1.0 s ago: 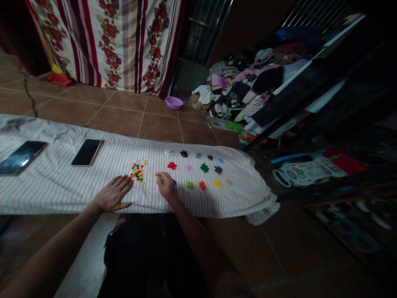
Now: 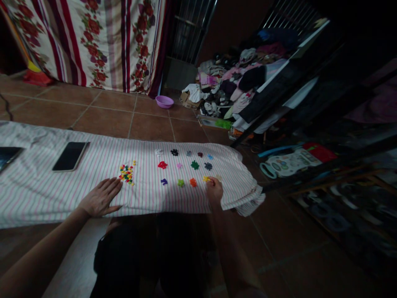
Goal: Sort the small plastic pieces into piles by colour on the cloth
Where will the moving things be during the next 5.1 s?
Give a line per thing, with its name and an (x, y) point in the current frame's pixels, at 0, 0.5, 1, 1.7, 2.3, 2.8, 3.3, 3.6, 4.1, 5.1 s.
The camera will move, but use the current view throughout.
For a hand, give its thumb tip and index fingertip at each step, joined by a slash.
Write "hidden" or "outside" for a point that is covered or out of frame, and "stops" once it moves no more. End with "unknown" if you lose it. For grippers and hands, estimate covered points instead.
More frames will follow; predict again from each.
small red plastic piece: hidden hidden hidden hidden hidden (129, 171) (137, 169) (137, 171) (142, 168) (164, 166)
right hand: (210, 182)/(208, 179) (210, 180)/(207, 177) (210, 180)/(206, 177) (181, 176)/(177, 173) (139, 175)/(135, 173) (132, 172)/(130, 171) (138, 168)/(136, 168) (141, 168)/(138, 169) (144, 166)/(143, 166) (167, 170)/(164, 166)

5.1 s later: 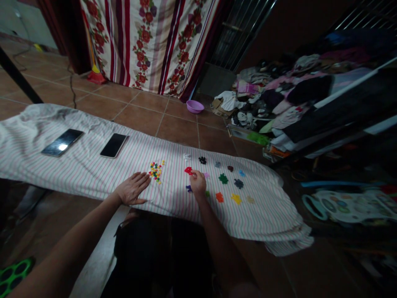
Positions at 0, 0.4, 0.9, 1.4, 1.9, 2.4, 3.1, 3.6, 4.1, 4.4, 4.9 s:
small yellow plastic piece: hidden hidden (163, 164) (163, 164) (163, 164) (163, 164) (166, 168) (167, 172) (178, 177) (190, 181) (215, 189)
right hand: (193, 177)/(191, 173) (193, 177)/(190, 176) (193, 177)/(189, 175) (189, 175)/(184, 173) (172, 171)/(167, 167) (165, 166)/(162, 164) (166, 169)/(164, 169) (168, 175)/(166, 174) (179, 180)/(176, 178) (191, 184)/(187, 180) (216, 191)/(214, 187)

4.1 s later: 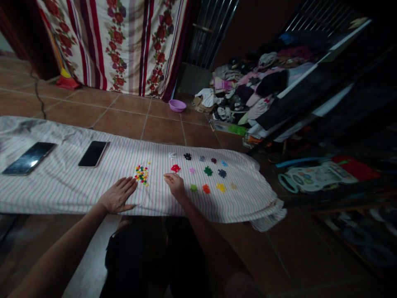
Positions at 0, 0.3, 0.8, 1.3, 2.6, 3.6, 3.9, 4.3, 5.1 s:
small yellow plastic piece: (165, 176) (176, 178) (200, 181) (221, 185) (220, 185) hidden hidden hidden hidden
right hand: (166, 179)/(163, 177) (178, 181)/(174, 178) (202, 183)/(200, 180) (223, 184)/(221, 184) (223, 187)/(218, 183) (220, 183)/(216, 181) (214, 180)/(210, 177) (197, 175)/(192, 174) (156, 173)/(150, 171)

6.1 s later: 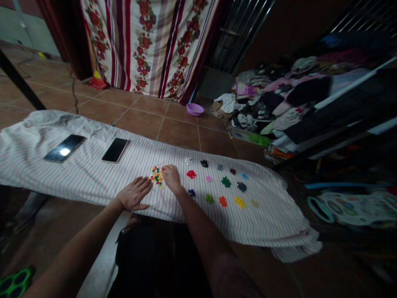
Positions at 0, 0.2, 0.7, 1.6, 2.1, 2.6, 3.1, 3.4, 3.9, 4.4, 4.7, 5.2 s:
small red plastic piece: (163, 170) (163, 170) (176, 168) (187, 170) (187, 170) (187, 171) hidden hidden hidden hidden hidden hidden
right hand: (163, 171)/(160, 170) (164, 171)/(162, 171) (177, 169)/(174, 168) (189, 172)/(186, 171) (189, 172)/(185, 171) (187, 173)/(184, 171) (186, 172)/(183, 171) (180, 170)/(177, 169) (169, 170)/(163, 167) (166, 169)/(161, 167) (167, 170)/(162, 169) (166, 174)/(164, 174)

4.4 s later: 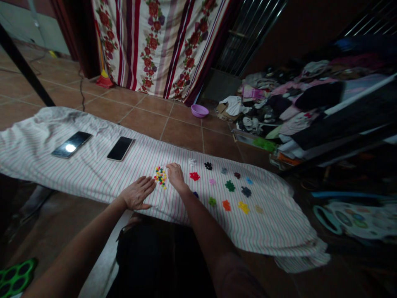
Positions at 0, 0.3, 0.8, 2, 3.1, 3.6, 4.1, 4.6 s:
small yellow plastic piece: (167, 166) (168, 168) (169, 172) (229, 197) (244, 209) (244, 209) hidden hidden
right hand: (170, 169)/(165, 168) (170, 171)/(166, 170) (170, 174)/(167, 174) (230, 200)/(227, 196) (243, 212)/(242, 209) (243, 212)/(242, 207) (242, 210)/(244, 207) (239, 205)/(238, 201)

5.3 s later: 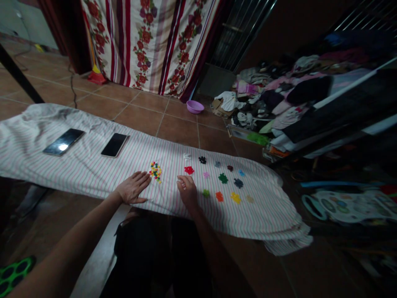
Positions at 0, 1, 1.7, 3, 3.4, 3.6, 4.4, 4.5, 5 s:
small yellow plastic piece: (159, 182) (160, 183) (166, 183) (237, 204) stops
right hand: (180, 182)/(177, 178) (162, 184)/(161, 184) (166, 186)/(164, 183) (238, 207)/(236, 204) (238, 207)/(237, 203) (237, 208)/(235, 204) stops

